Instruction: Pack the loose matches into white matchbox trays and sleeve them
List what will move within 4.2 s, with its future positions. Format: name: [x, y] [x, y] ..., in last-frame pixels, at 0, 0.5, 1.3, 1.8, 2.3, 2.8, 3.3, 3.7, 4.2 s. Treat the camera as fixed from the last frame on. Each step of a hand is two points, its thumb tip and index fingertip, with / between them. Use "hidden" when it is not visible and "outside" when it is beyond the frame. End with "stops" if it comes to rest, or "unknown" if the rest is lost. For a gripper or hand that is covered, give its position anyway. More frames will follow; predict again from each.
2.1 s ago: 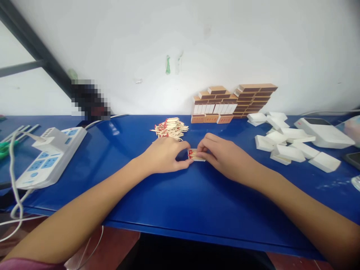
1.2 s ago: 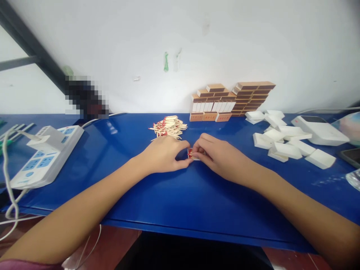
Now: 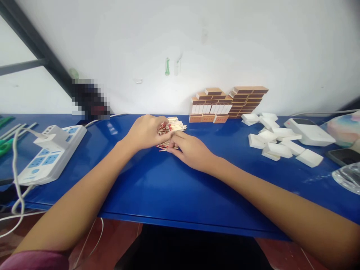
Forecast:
white matchbox tray: [176, 126] [182, 134] [177, 125] [175, 123] [171, 119] [171, 121] [180, 130] [198, 149] [199, 150]
red-tipped match: hidden hidden hidden [159, 150] [157, 152] [157, 155] [182, 142] [197, 145] [198, 147]
left hand: [172, 132]/[168, 127] [176, 139]/[172, 134] [171, 131]/[168, 124] [168, 129]/[167, 123] [164, 125]/[163, 119] [164, 127]/[163, 120] [174, 136]/[171, 129] [192, 154]/[190, 144] [193, 155]/[191, 145]
right hand: [170, 149]/[172, 150] [193, 136]/[196, 137] [185, 148]/[184, 149] [166, 152]/[168, 153] [163, 152]/[164, 153] [159, 155]/[159, 155] [183, 143]/[185, 144] [199, 144]/[201, 146] [201, 146]/[201, 147]

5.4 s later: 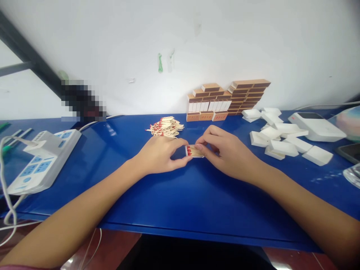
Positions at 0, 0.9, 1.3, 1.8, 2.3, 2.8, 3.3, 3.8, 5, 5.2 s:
white matchbox tray: [195, 151] [194, 156] [192, 153] [192, 153] [193, 154] [192, 154] [192, 146] [192, 138] [192, 140] hidden
orange-brown matchbox sleeve: [259, 82] [259, 82] [259, 82] [259, 82] [259, 82] [259, 82] [258, 81] [210, 130] [194, 138] [176, 113]
left hand: [189, 157]/[187, 147] [187, 161]/[184, 153] [188, 160]/[184, 153] [187, 159]/[183, 153] [188, 161]/[184, 153] [186, 161]/[184, 153] [185, 154]/[183, 145] [186, 146]/[183, 136] [192, 151]/[187, 133] [175, 121]/[172, 112]
right hand: [200, 147]/[197, 150] [204, 143]/[201, 146] [208, 138]/[204, 140] [204, 144]/[199, 145] [206, 141]/[201, 143] [221, 122]/[222, 125] [261, 72]/[271, 82] [214, 123]/[218, 134] [208, 146]/[198, 133] [214, 140]/[205, 133]

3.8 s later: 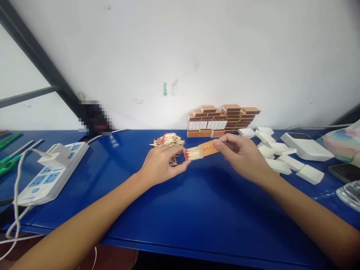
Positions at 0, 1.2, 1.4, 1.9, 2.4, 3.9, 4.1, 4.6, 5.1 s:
orange-brown matchbox sleeve: [209, 148] [195, 154] [179, 131] [178, 125] [182, 128] stops
white matchbox tray: [255, 157] [255, 157] [255, 157] [255, 157] [255, 157] [255, 157] [254, 157] [252, 158] [201, 175]
left hand: [188, 162]/[184, 152] [193, 167]/[188, 150] [178, 138]/[175, 130] [178, 128]/[175, 125] [181, 126]/[179, 125] [195, 161]/[186, 164] [186, 150]/[178, 156] [173, 144]/[166, 150] [202, 193]/[201, 168]
right hand: [212, 142]/[217, 151] [208, 162]/[199, 150] [213, 156]/[205, 150] [214, 157]/[208, 159] [216, 156]/[210, 159] [246, 149]/[250, 149] [249, 151]/[257, 153] [242, 159]/[249, 162] [215, 180]/[209, 186]

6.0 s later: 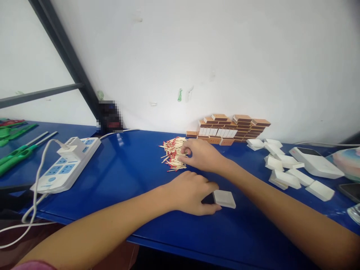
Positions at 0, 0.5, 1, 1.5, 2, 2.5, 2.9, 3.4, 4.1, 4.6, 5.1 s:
white matchbox tray: [224, 199] [222, 196] [215, 186] [205, 180] [208, 180] [208, 181] [208, 181] [185, 144] [177, 140] [194, 157] [206, 175]
small bunch of red-tipped matches: hidden [179, 157] [198, 154] [207, 178] [208, 182] [207, 181] [208, 181] hidden hidden hidden hidden
small bunch of red-tipped matches: hidden hidden hidden hidden hidden hidden hidden hidden [181, 158] [211, 158] [208, 172]
left hand: [220, 210]/[214, 196] [217, 207]/[212, 192] [211, 195]/[207, 184] [208, 186]/[202, 178] [208, 190]/[199, 178] [207, 187]/[199, 178] [206, 187]/[197, 178] [184, 152]/[180, 144] [176, 145]/[171, 138] [191, 163]/[187, 155] [202, 182]/[197, 173]
right hand: [181, 158]/[185, 156] [182, 158]/[185, 161] [200, 155]/[203, 158] [210, 179]/[213, 184] [210, 179]/[211, 182] [213, 179]/[221, 187] [210, 176]/[215, 183] [209, 164]/[210, 167] [183, 160]/[186, 162] [211, 160]/[212, 163] [212, 173]/[211, 176]

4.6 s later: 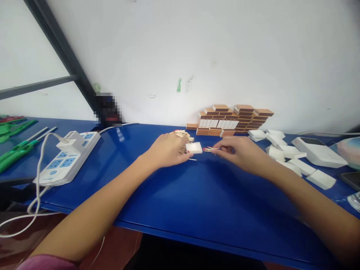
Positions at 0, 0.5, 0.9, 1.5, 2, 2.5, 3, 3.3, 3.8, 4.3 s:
white matchbox tray: [194, 148] [206, 166] [205, 166] [205, 165] [207, 168] [206, 167] stops
small bunch of red-tipped matches: [211, 149] [209, 163] [205, 166] stops
left hand: [191, 154]/[187, 146] [202, 172]/[197, 164] stops
right hand: [212, 151]/[212, 154] [212, 164]/[211, 167] [217, 165]/[216, 164] [218, 164]/[219, 167] [212, 167]/[212, 170] [211, 167]/[211, 170] [210, 169]/[215, 174] [210, 169]/[214, 173] [213, 170]/[213, 174] [213, 168]/[211, 172]

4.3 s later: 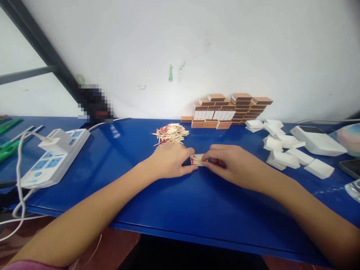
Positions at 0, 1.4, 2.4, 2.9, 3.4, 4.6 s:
white matchbox tray: [199, 160] [196, 159] [191, 151] [176, 130] [177, 131] [197, 153]
small bunch of red-tipped matches: hidden hidden hidden [171, 157] [174, 157] [198, 152]
left hand: [196, 166]/[188, 159] [192, 164]/[189, 157] [188, 157]/[185, 149] [174, 137]/[171, 130] [176, 138]/[172, 133] [196, 159]/[194, 153]
right hand: [207, 162]/[205, 166] [207, 152]/[201, 155] [201, 148]/[201, 151] [182, 158]/[184, 158] [184, 157]/[184, 160] [202, 148]/[205, 150]

